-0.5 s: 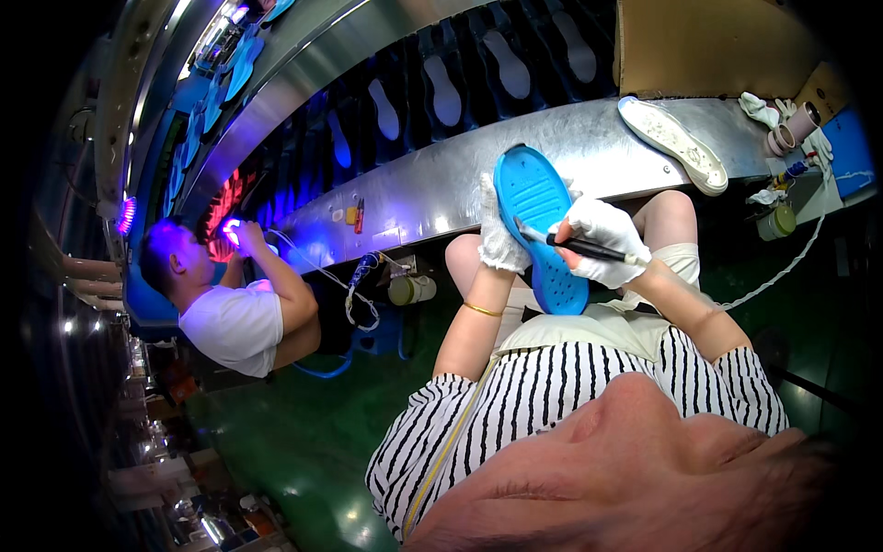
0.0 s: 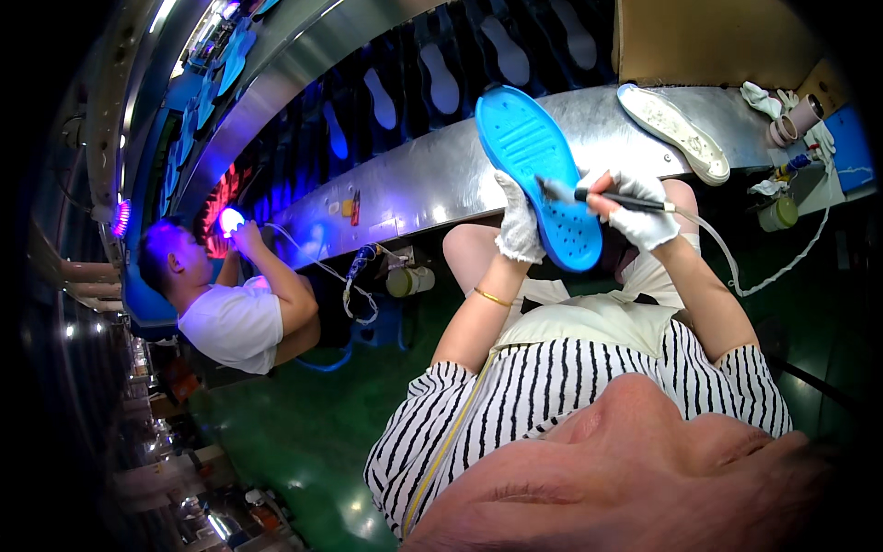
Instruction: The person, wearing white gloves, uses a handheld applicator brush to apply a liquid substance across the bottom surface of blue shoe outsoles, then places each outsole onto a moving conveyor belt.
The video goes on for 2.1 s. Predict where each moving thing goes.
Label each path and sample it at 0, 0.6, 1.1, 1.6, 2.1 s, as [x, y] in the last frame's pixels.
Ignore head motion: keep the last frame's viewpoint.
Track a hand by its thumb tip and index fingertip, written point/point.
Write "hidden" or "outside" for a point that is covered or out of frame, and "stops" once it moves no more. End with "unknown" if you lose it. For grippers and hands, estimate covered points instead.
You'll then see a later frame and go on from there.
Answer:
blue shoe outsole: [538, 177] [476, 131] [534, 124] [550, 132] [528, 121]
black applicator brush with hose: [604, 199] [598, 193] [613, 192] [595, 182] [617, 172]
left hand: [494, 174]/[559, 158] [433, 161]/[505, 98] [483, 137]/[560, 112] [542, 94]/[562, 107] [510, 83]/[535, 93]
right hand: [587, 211]/[588, 206] [582, 202]/[582, 199] [601, 214]/[596, 206] [592, 198]/[587, 194] [606, 185]/[603, 180]

